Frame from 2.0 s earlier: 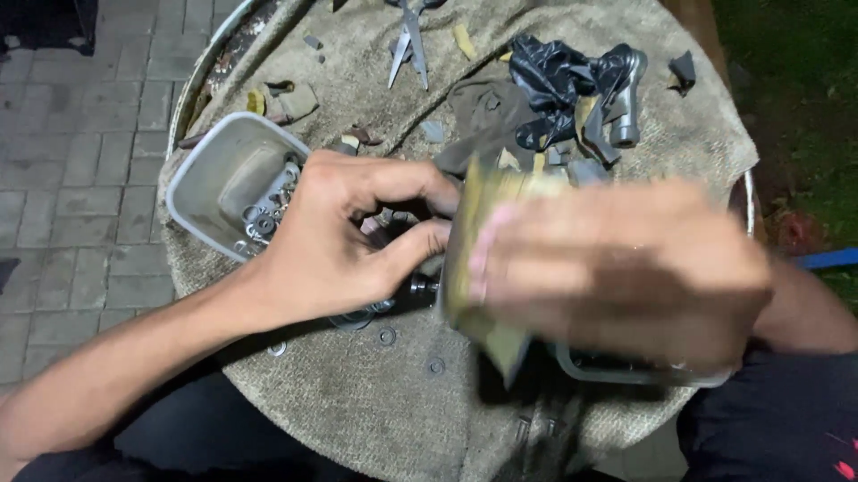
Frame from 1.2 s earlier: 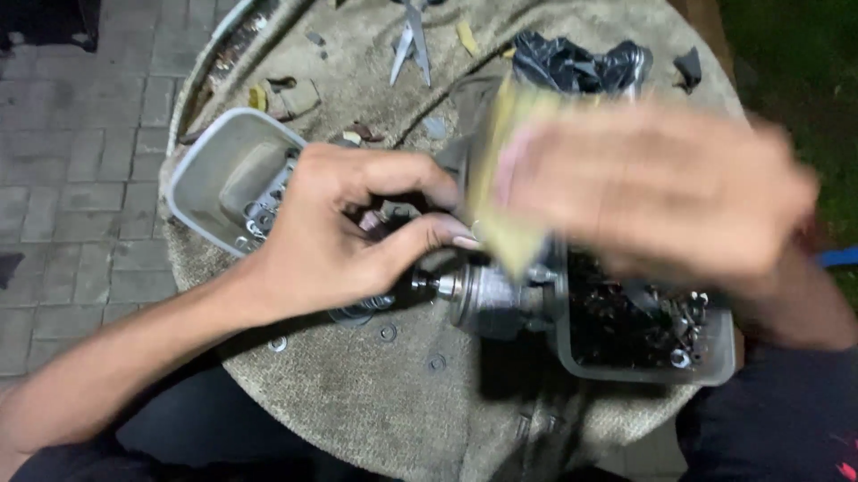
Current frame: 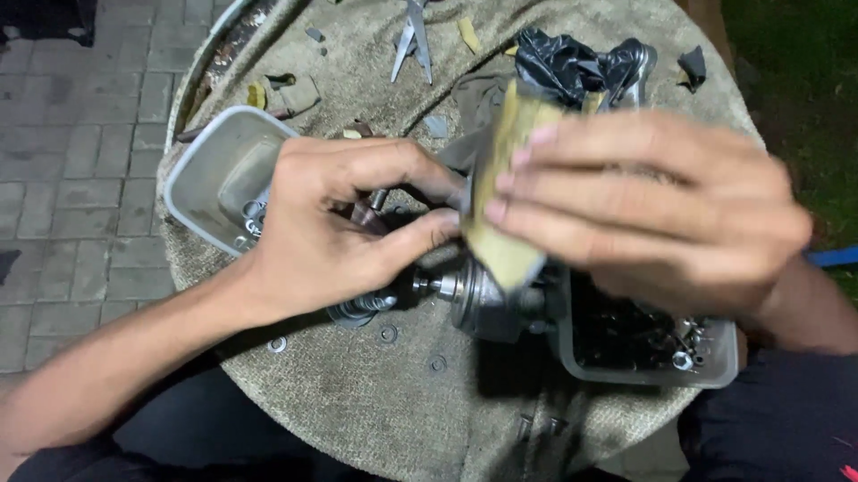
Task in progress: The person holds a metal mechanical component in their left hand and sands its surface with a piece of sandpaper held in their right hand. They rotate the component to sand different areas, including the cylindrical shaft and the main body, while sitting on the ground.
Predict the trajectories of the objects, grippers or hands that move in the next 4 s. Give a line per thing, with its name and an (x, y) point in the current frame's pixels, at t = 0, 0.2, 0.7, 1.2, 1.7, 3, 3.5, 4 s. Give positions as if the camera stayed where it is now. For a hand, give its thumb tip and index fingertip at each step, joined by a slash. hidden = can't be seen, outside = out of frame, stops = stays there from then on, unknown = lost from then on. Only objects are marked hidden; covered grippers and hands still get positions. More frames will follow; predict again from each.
yellow-backed sandpaper piece: (513, 185) (517, 186) (508, 219) (517, 203) (519, 197) (505, 259) (521, 202) (538, 115)
right hand: (496, 243)/(512, 219) (498, 251)/(503, 227) (503, 258)/(493, 240) (511, 280)/(498, 254) (542, 253)/(497, 227) (526, 299)/(512, 263) (524, 287)/(510, 262) (570, 194)/(523, 136)

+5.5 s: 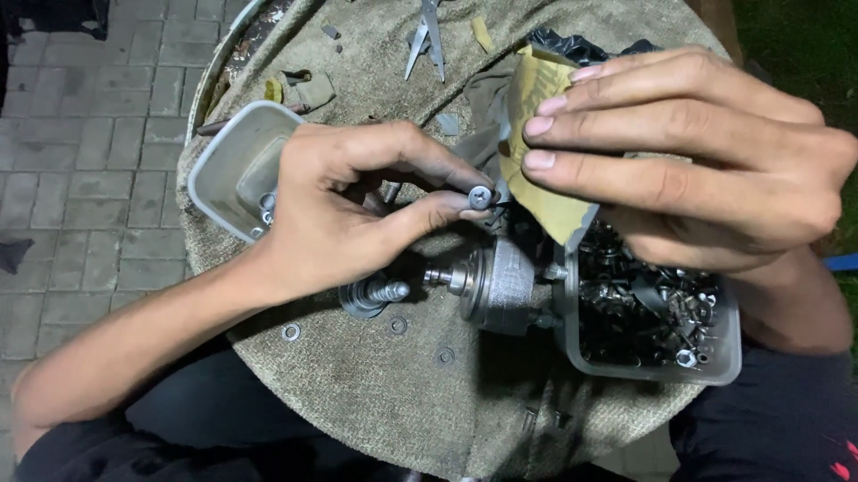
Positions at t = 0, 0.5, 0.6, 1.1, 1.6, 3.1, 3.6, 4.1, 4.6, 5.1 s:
yellow-backed sandpaper piece: (550, 145) (550, 148) (552, 151) (524, 170) (569, 123) (499, 180) (503, 175) (504, 164) (509, 161) (503, 169)
left hand: (474, 207)/(476, 178) (475, 206)/(473, 177) (478, 207)/(473, 179) (472, 202)/(465, 177) (460, 203)/(454, 184) (471, 191)/(470, 179) (456, 194)/(464, 187) (453, 194)/(466, 190) (470, 204)/(471, 201) (475, 205)/(470, 195)
right hand: (574, 193)/(531, 166) (569, 183)/(537, 155) (569, 164)/(532, 161) (512, 240)/(514, 227) (595, 158)/(552, 128) (507, 282)/(499, 250) (514, 282)/(497, 255) (520, 257)/(497, 221) (510, 249)/(506, 228) (508, 257)/(485, 230)

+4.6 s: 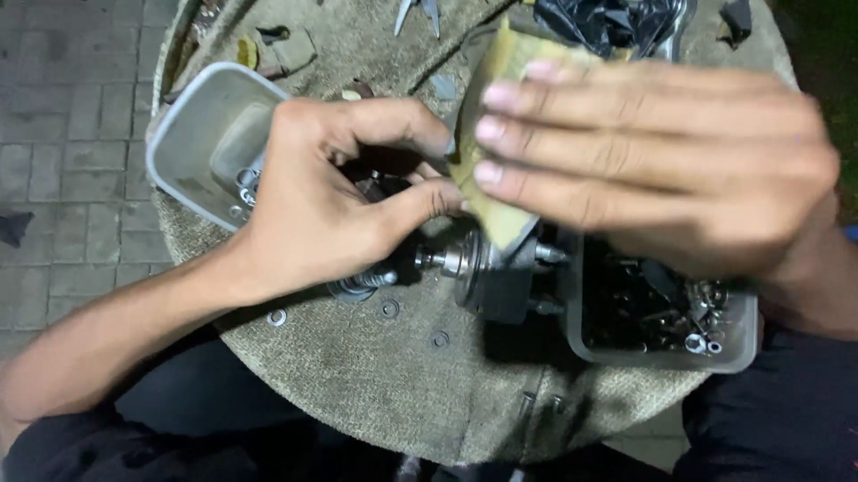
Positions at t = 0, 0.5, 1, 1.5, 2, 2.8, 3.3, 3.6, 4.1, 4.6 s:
yellow-backed sandpaper piece: (507, 137) (498, 147) (487, 216) (484, 220) (480, 253) (496, 211) (501, 173) (522, 145) (503, 169) (495, 218)
left hand: (462, 186)/(462, 183) (467, 188)/(462, 176) (475, 188)/(459, 164) (471, 191)/(458, 163) (469, 192)/(464, 171) (453, 197)/(464, 193) (454, 197)/(463, 195) (455, 192)/(462, 193) (461, 195)/(464, 187) (449, 186)/(461, 174)
right hand: (507, 238)/(501, 216) (503, 250)/(476, 220) (508, 288)/(472, 260) (504, 272)/(492, 240) (517, 291)/(484, 255) (515, 330)/(487, 305) (513, 283)/(493, 251) (518, 268)/(497, 234) (510, 260)/(473, 235) (530, 270)/(516, 256)

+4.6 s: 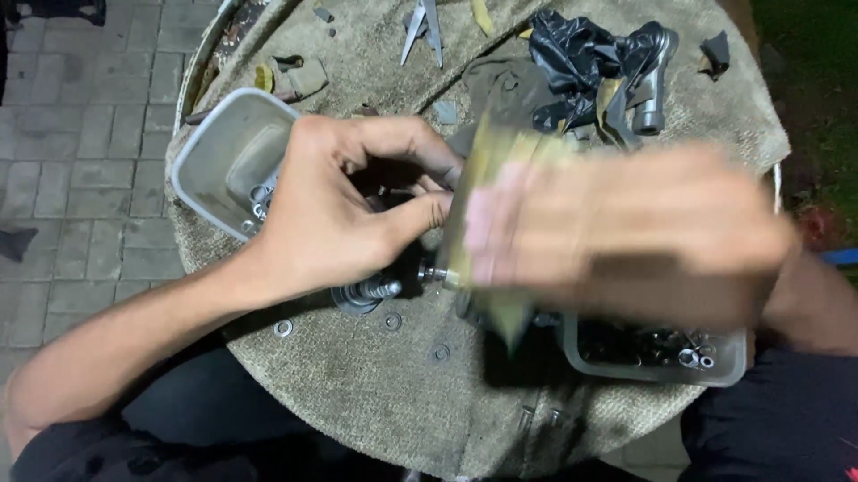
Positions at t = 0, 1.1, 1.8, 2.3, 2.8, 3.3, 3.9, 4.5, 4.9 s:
yellow-backed sandpaper piece: (496, 230) (507, 170) (504, 194) (505, 168) (511, 160) (507, 167) (487, 247) (515, 148) (488, 253)
left hand: (453, 202)/(464, 191) (451, 214)/(469, 212) (451, 213)/(463, 210) (447, 202)/(467, 201) (461, 212)/(472, 211) (466, 209)/(470, 199) (462, 191)/(474, 173) (459, 193)/(466, 213) (458, 198)/(468, 210)
right hand: (528, 279)/(515, 264) (522, 276)/(504, 258) (517, 294)/(488, 263) (570, 259)/(528, 232) (581, 256)/(533, 235) (504, 262)/(484, 222) (506, 285)/(493, 258) (561, 207)/(526, 224) (522, 299)/(486, 286)

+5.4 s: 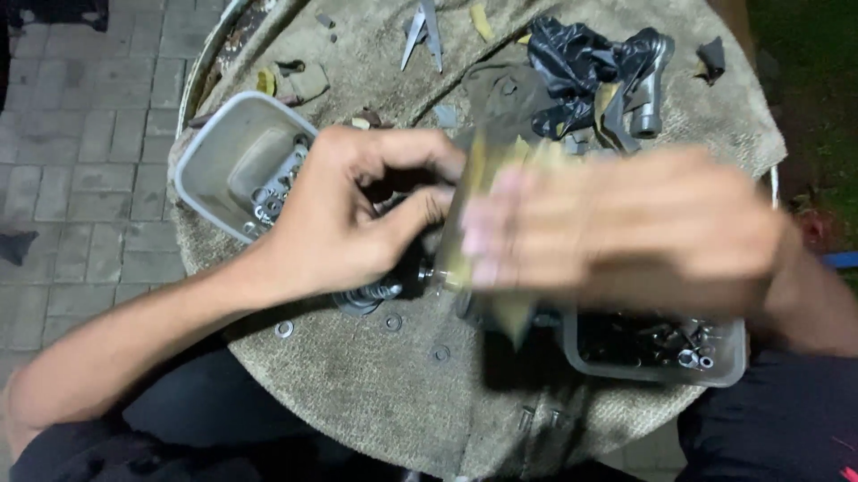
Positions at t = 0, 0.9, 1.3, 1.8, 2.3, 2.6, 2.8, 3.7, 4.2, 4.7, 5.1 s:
yellow-backed sandpaper piece: (496, 234) (488, 259) (509, 189) (506, 201) (491, 232) (489, 262) (553, 100) (517, 156) (511, 165) (518, 157) (506, 223)
left hand: (459, 199)/(471, 210) (450, 198)/(451, 221) (463, 195)/(477, 208) (463, 196)/(475, 205) (454, 201)/(462, 218) (453, 208)/(461, 220) (474, 210)/(484, 213) (460, 197)/(463, 187) (470, 202)/(466, 189) (461, 207)/(464, 192) (462, 207)/(468, 196)
right hand: (507, 305)/(488, 271) (524, 302)/(497, 279) (504, 276)/(479, 246) (514, 270)/(488, 249) (535, 292)/(500, 256) (532, 298)/(499, 286) (599, 210)/(532, 141) (509, 255)/(493, 230) (495, 236)/(477, 203) (519, 235)/(517, 217) (497, 278)/(476, 252)

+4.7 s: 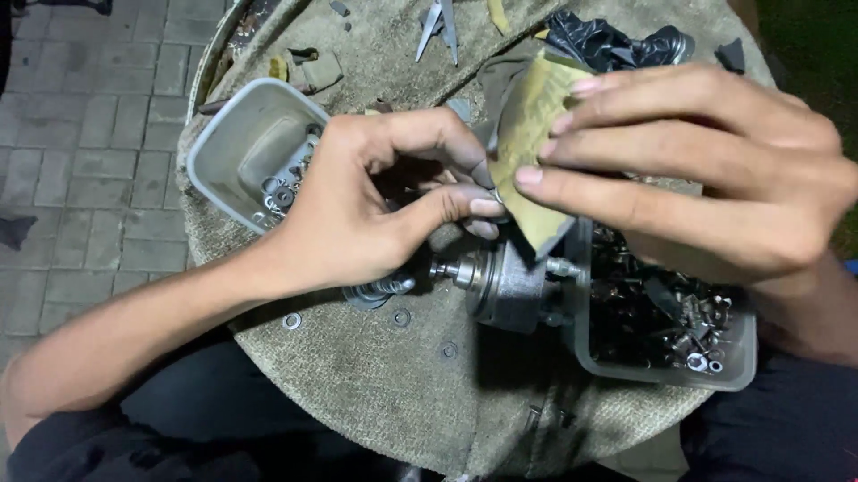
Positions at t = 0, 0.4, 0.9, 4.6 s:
yellow-backed sandpaper piece: (547, 150) (535, 217) (536, 210) (641, 151)
left hand: (485, 199)/(488, 184) (486, 200)/(491, 188) (486, 201)/(494, 189) (572, 438)/(578, 422)
right hand: (544, 230)/(544, 211) (523, 273)/(502, 245) (531, 284)/(508, 254) (589, 147)/(538, 143)

